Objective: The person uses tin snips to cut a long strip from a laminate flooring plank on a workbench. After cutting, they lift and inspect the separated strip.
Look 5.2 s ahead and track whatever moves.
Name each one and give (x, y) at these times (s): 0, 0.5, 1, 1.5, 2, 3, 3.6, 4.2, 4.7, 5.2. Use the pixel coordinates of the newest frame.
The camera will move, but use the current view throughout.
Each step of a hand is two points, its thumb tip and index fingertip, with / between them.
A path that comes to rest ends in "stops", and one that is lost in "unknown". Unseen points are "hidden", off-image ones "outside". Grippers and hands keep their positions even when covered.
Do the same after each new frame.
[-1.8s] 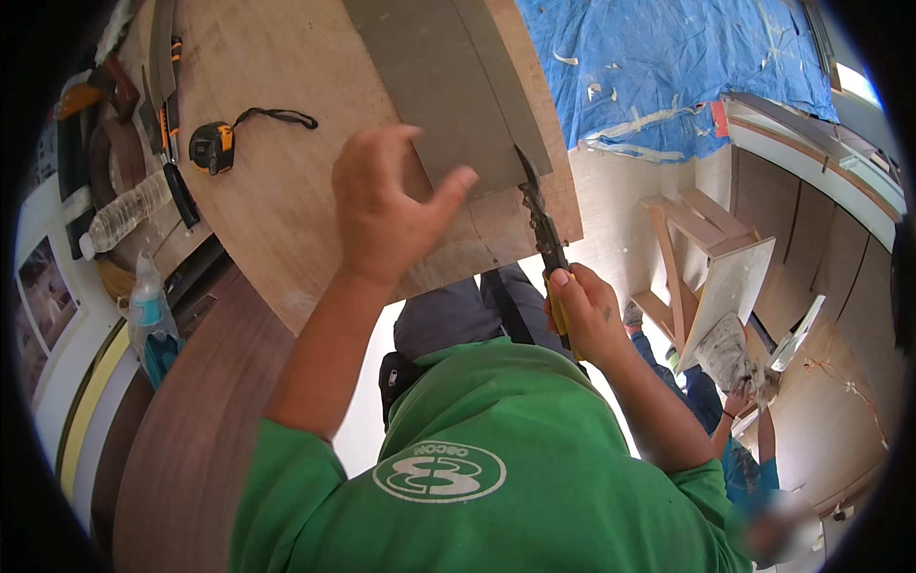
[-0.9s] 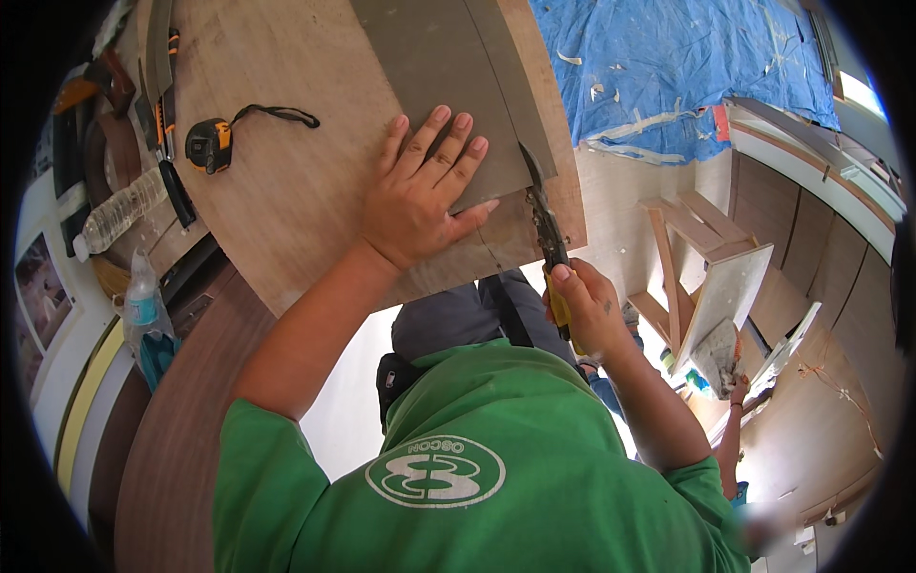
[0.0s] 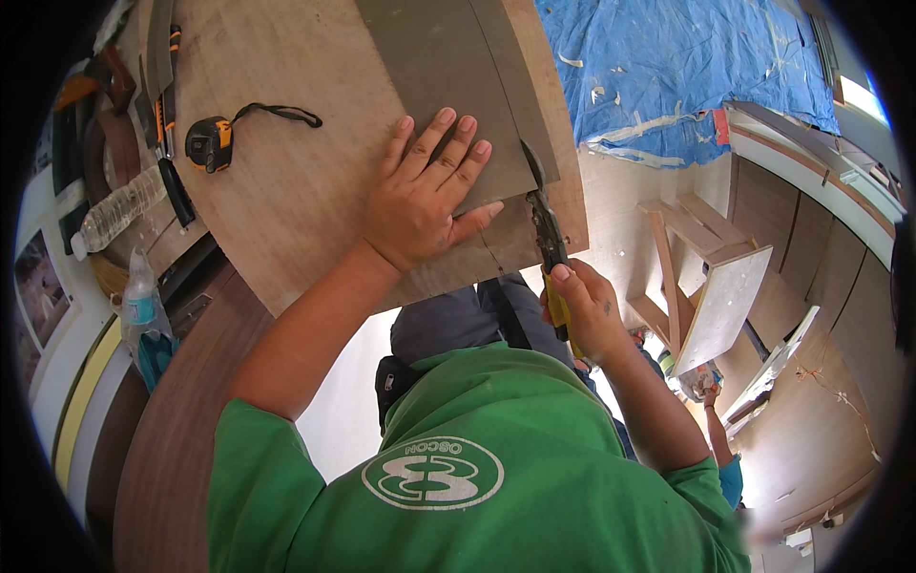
yellow-handled tin snips: (551, 244) (551, 242) (551, 239) (549, 236) (548, 233) (550, 226) (553, 227) (554, 223) (554, 222) (556, 215)
left hand: (491, 204)/(483, 143) (492, 206)/(483, 147) (495, 208)/(481, 154) (494, 210)/(484, 154) (493, 211)/(483, 157) (497, 218)/(482, 160) (494, 208)/(482, 146) outside outside unknown
right hand: (556, 264)/(553, 296) (555, 262)/(551, 293) (555, 258)/(550, 288) (553, 256)/(549, 282) (551, 250)/(547, 280) (550, 245)/(544, 271) (550, 242)/(550, 274) (551, 239)/(548, 270) (551, 238)/(550, 271) (551, 232)/(547, 265)

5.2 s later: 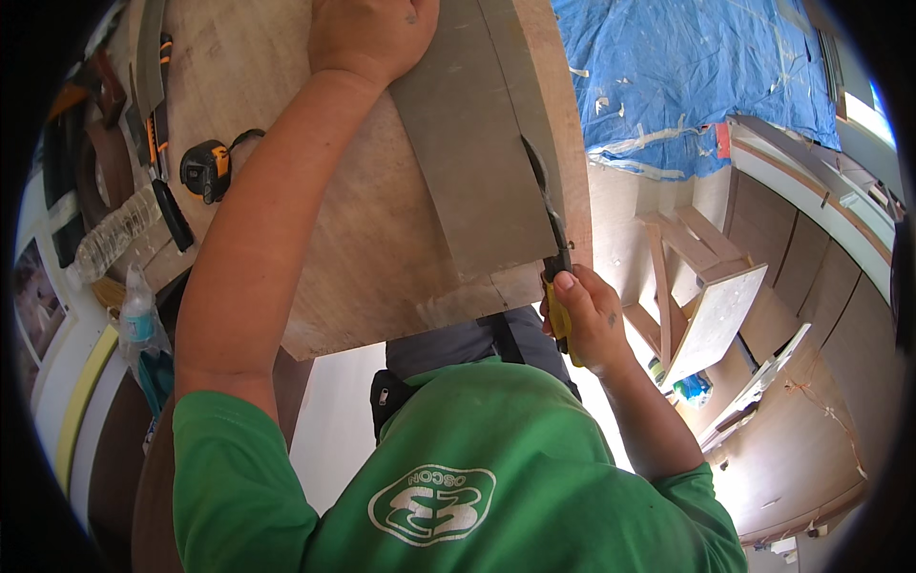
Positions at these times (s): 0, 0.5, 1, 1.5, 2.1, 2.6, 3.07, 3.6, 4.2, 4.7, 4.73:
yellow-handled tin snips: (563, 254) (561, 246) (559, 241) (559, 240) (560, 235) (560, 232) (560, 229) (560, 224) (562, 216) stops
right hand: (557, 272)/(551, 300) (557, 270)/(551, 296) (561, 256)/(544, 284) (560, 257)/(546, 289) (568, 250)/(540, 278) (575, 237)/(541, 269) (573, 233)/(540, 266) (571, 230)/(537, 262) (573, 220)/(535, 251) stops

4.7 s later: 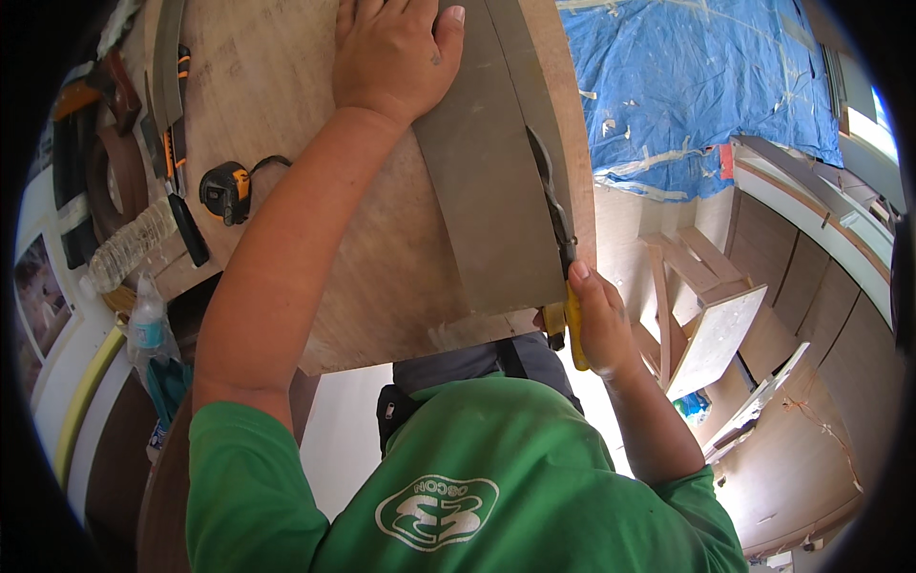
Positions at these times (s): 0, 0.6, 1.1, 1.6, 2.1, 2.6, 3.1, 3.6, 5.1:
yellow-handled tin snips: (567, 248) (568, 296) (565, 312) (568, 307) (575, 305) (572, 303) stops
long gray-brown laminate strip: (481, 135) (493, 174) (501, 199) (501, 151) (503, 195) (500, 193) (502, 198) stops
left hand: (448, 10)/outside (457, 39)/outside (485, 53)/outside (472, 255)/(533, 222) (491, 274)/(511, 233) (489, 273)/(508, 234) (496, 275)/(510, 237) (494, 279)/(509, 239) (497, 292)/(510, 246)
right hand: (578, 259)/(541, 282) (585, 307)/(552, 328) (573, 327)/(549, 340) (582, 315)/(550, 329) (582, 323)/(551, 336) (573, 326)/(546, 336) (575, 320)/(546, 342) (573, 321)/(547, 343) (573, 316)/(558, 338)

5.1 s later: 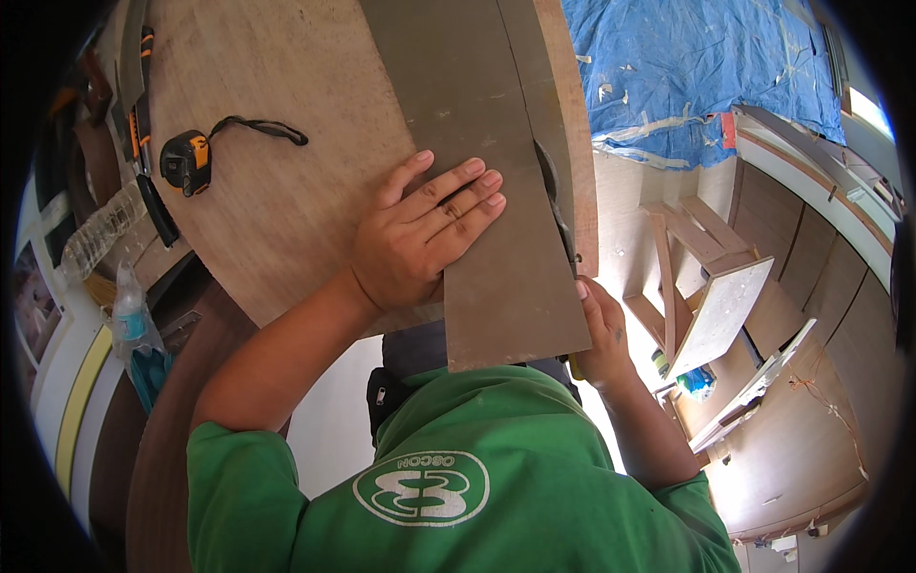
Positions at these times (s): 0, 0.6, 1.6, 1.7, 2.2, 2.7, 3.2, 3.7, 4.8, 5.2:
yellow-handled tin snips: (572, 259) (571, 257) (567, 252) (568, 255) (565, 243) (566, 243) (562, 241) (564, 240) (564, 233) (563, 231)
left hand: (483, 252)/(496, 198) (484, 253)/(495, 203) (476, 257)/(493, 212) (475, 258)/(493, 215) (477, 262)/(491, 210) (467, 260)/(497, 210) (465, 202)/(471, 134) (468, 202)/(473, 138) (468, 208)/(470, 141) (473, 217)/(470, 143)
right hand: (573, 280)/(558, 306) (569, 280)/(558, 306) (572, 270)/(549, 294) (574, 275)/(550, 300) (571, 262)/(553, 292) (568, 264)/(554, 294) (568, 264)/(551, 293) (566, 261)/(547, 291) (565, 255)/(549, 289) (564, 253)/(548, 286)

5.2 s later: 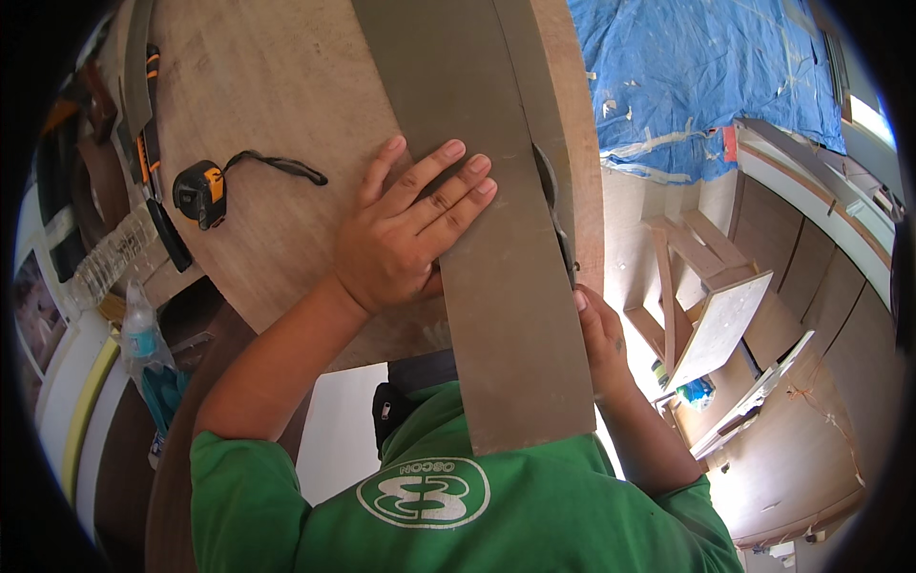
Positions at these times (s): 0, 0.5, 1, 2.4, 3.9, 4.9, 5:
yellow-handled tin snips: (571, 266) (572, 263) (572, 259) (568, 255) (568, 247) (568, 239) (568, 238)
right hand: (572, 289)/(555, 317) (571, 288)/(555, 314) (572, 284)/(559, 313) (572, 282)/(556, 308) (572, 273)/(553, 301) (572, 264)/(554, 293) (573, 262)/(552, 290)

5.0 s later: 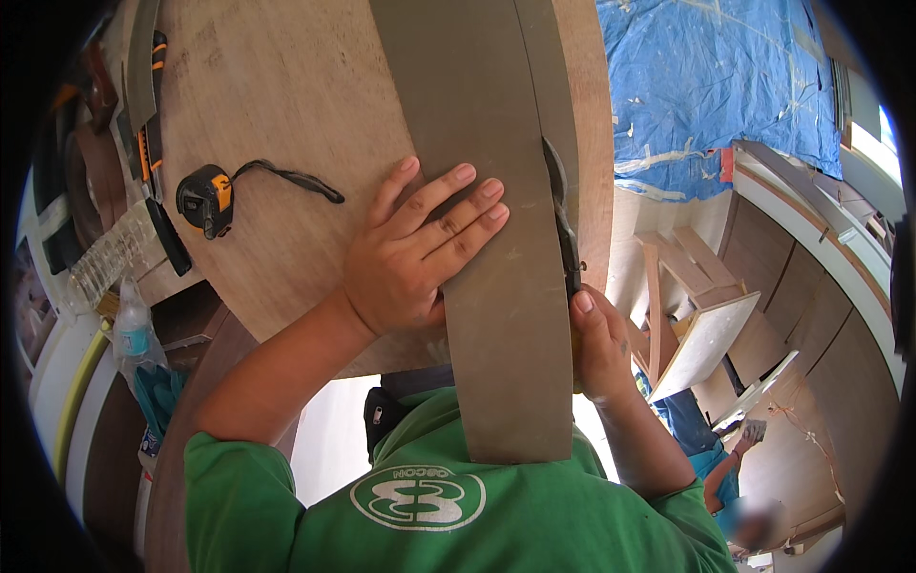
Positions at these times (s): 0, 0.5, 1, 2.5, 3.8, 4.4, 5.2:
yellow-handled tin snips: (574, 266) (573, 266) (573, 262) (570, 252) (571, 255) (643, 339) (610, 366)
long gray-brown laminate strip: (514, 212) (513, 210) (511, 208) hidden (511, 205) (515, 199) (535, 196)
right hand: (578, 291)/(554, 315) (578, 289)/(558, 318) (577, 288)/(558, 319) (575, 277)/(555, 309) (584, 273)/(549, 298) (650, 355)/(628, 362) (611, 363)/(601, 369)

